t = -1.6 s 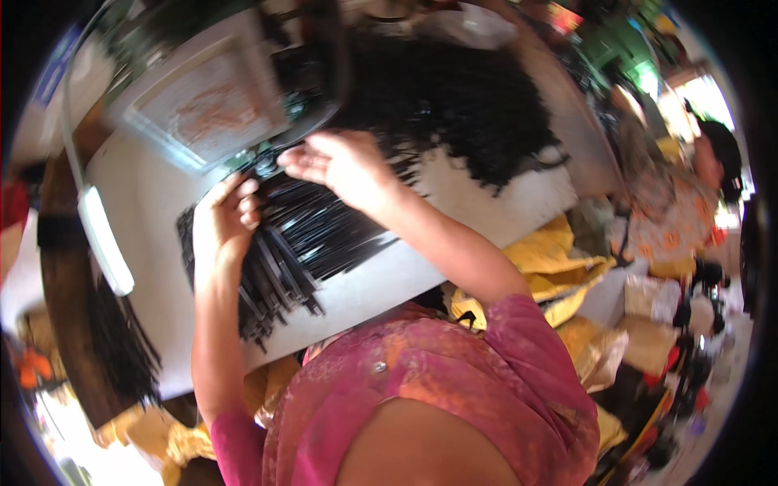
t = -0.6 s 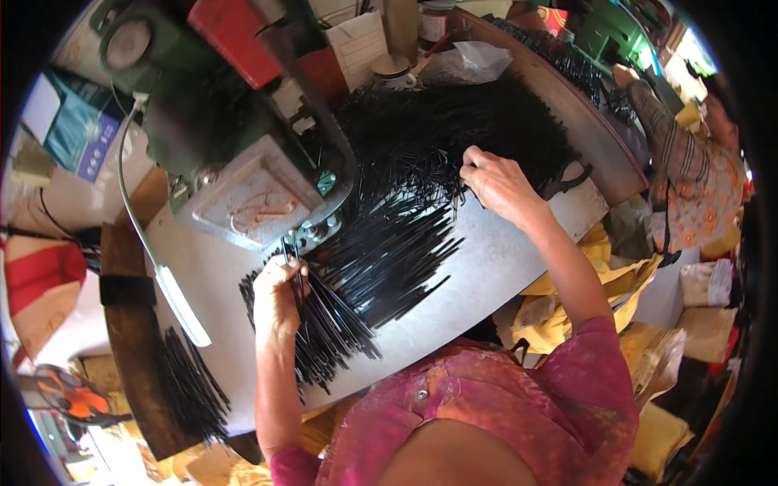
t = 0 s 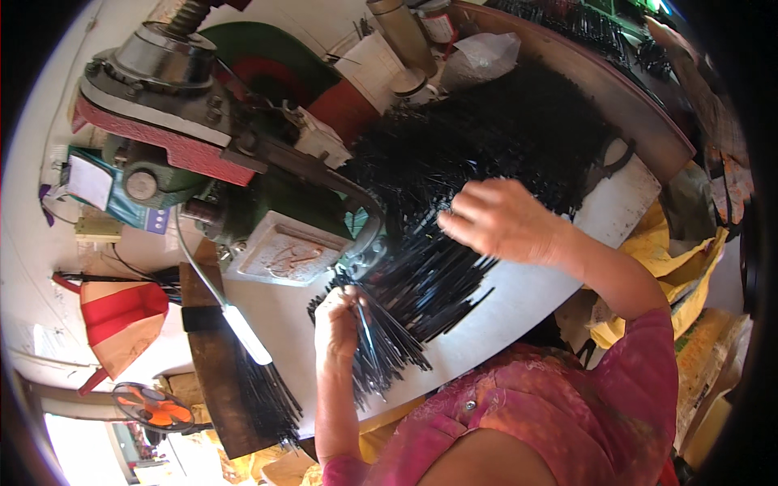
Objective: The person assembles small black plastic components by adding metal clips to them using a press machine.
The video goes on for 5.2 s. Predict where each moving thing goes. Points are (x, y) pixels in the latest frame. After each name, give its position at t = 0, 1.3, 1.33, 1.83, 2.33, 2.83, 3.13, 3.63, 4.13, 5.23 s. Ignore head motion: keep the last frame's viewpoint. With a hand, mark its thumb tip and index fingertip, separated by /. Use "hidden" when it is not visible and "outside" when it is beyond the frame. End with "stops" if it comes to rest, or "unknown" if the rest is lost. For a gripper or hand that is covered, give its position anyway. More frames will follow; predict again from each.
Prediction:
small bunch of black umbrella ribs: (362, 326) (370, 320) (371, 320) (371, 318) (369, 320) (377, 314) (378, 316) (379, 314) (363, 321) hidden
thin black rod: (447, 219) (438, 278) (438, 279) (433, 279) (423, 295) (406, 303) (406, 306) (404, 307) (370, 323) hidden
left hand: (347, 288)/(354, 293) (367, 282)/(367, 287) (368, 282)/(367, 286) (367, 280)/(368, 283) (364, 280)/(364, 290) (368, 269)/(368, 278) (367, 268)/(367, 277) (370, 268)/(368, 275) (353, 280)/(349, 285) (491, 327)/(480, 324)
right hand: (463, 229)/(461, 220) (375, 255)/(382, 263) (375, 255)/(381, 263) (371, 256)/(376, 264) (375, 263)/(381, 270) (367, 259)/(376, 272) (366, 258)/(376, 270) (368, 259)/(376, 270) (443, 168)/(440, 162) (343, 102)/(329, 102)

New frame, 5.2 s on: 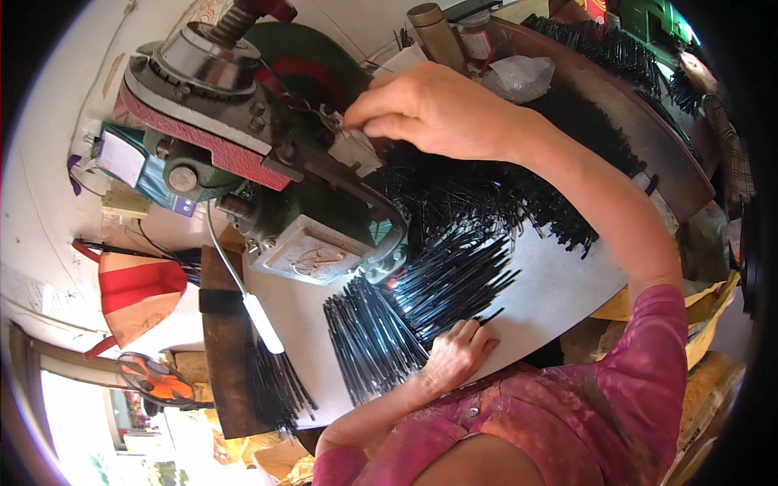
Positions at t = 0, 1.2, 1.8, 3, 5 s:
red and silver rivet hopper of the press: (198, 100) (198, 100) (198, 100) (198, 100) (168, 105)
left hand: (492, 343)/(482, 339) (484, 335)/(480, 335) (486, 334)/(481, 334) (490, 334)/(484, 337) (122, 125)/(135, 107)
right hand: (371, 119)/(358, 117) (290, 97)/(299, 91) (288, 82)/(291, 84) unknown

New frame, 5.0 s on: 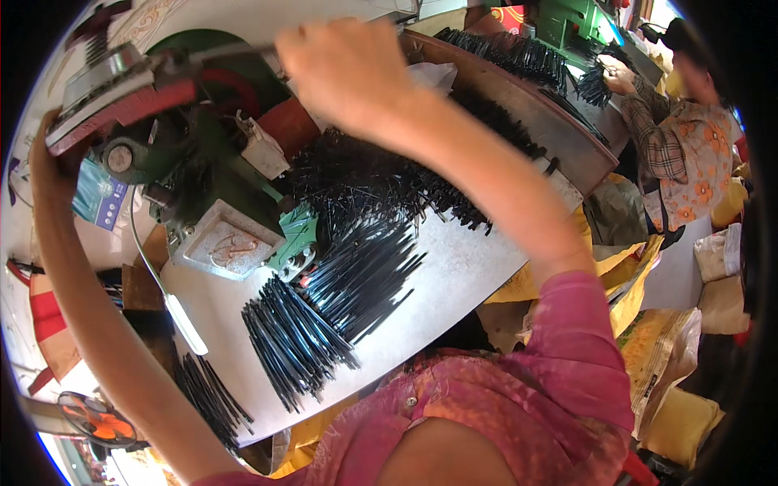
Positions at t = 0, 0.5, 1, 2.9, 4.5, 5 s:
clear plastic bag of small metal rivets: (432, 80) (432, 80) (432, 80) (410, 91) (439, 2) outside
red and silver rivet hopper of the press: (112, 95) (87, 139) (93, 133) hidden (243, 15) (184, 77)
left hand: (63, 119)/(76, 102) (83, 139)/(106, 110) (74, 148)/(92, 130) unknown

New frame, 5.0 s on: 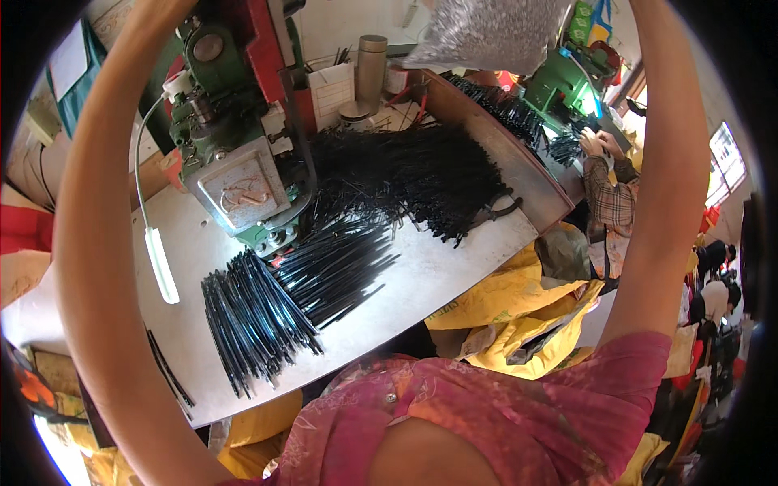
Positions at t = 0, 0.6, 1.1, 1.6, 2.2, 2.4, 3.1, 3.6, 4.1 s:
clear plastic bag of small metal rivets: (405, 32) hidden (91, 42) hidden hidden hidden (109, 21) (108, 45) (113, 91)
red and silver rivet hopper of the press: (267, 30) (268, 11) stops
left hand: outside (43, 158)/(78, 97) unknown

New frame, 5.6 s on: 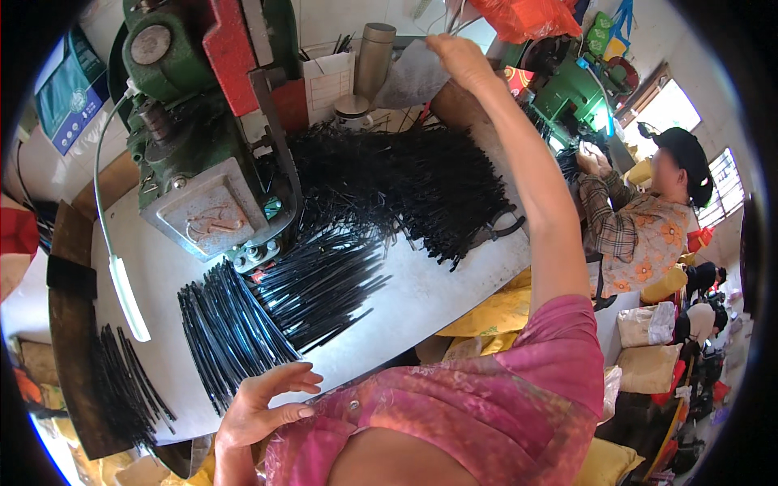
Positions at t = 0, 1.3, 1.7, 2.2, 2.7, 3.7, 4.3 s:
clear plastic bag of small metal rivets: (411, 78) (416, 111) stops
black channel-shaped umbrella rib: hidden hidden hidden hidden hidden (259, 292) (258, 318)
thin black rod: hidden hidden hidden hidden (349, 205) (301, 250) (294, 228)
left hand: (313, 413)/(307, 366) (274, 410)/(263, 377) (274, 401)/(261, 369) (277, 398)/(264, 375) (290, 292)/(294, 282) (263, 304)/(262, 300) (245, 288)/(248, 275)
right hand: (443, 53)/(430, 43) (340, 104)/(351, 98) (332, 118)/(328, 110) (345, 96)/(341, 89) (350, 235)/(353, 231) (309, 251)/(313, 249) (295, 223)/(289, 229)

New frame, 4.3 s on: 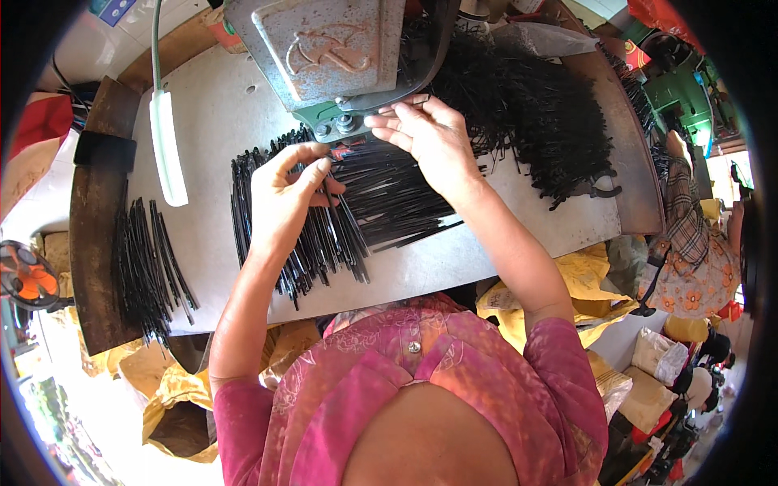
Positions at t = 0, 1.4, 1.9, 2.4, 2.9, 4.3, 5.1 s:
black channel-shaped umbrella rib: (331, 200) (319, 136) (320, 135) (324, 134) (319, 135) (237, 245) (233, 242)
thin black rod: (401, 107) (386, 111) (386, 111) (385, 112) (381, 112) (454, 172) (410, 164)
left hand: (325, 162)/(330, 147) (332, 137)/(327, 127) (335, 135)/(330, 125) (332, 135)/(327, 127) (337, 136)/(334, 140) (246, 309)/(238, 308) (228, 182)/(228, 168)
right hand: (404, 102)/(393, 106) (387, 108)/(378, 107) (387, 107)/(381, 109) (386, 109)/(380, 110) (387, 109)/(378, 110) (426, 171)/(434, 173) (390, 153)/(401, 167)

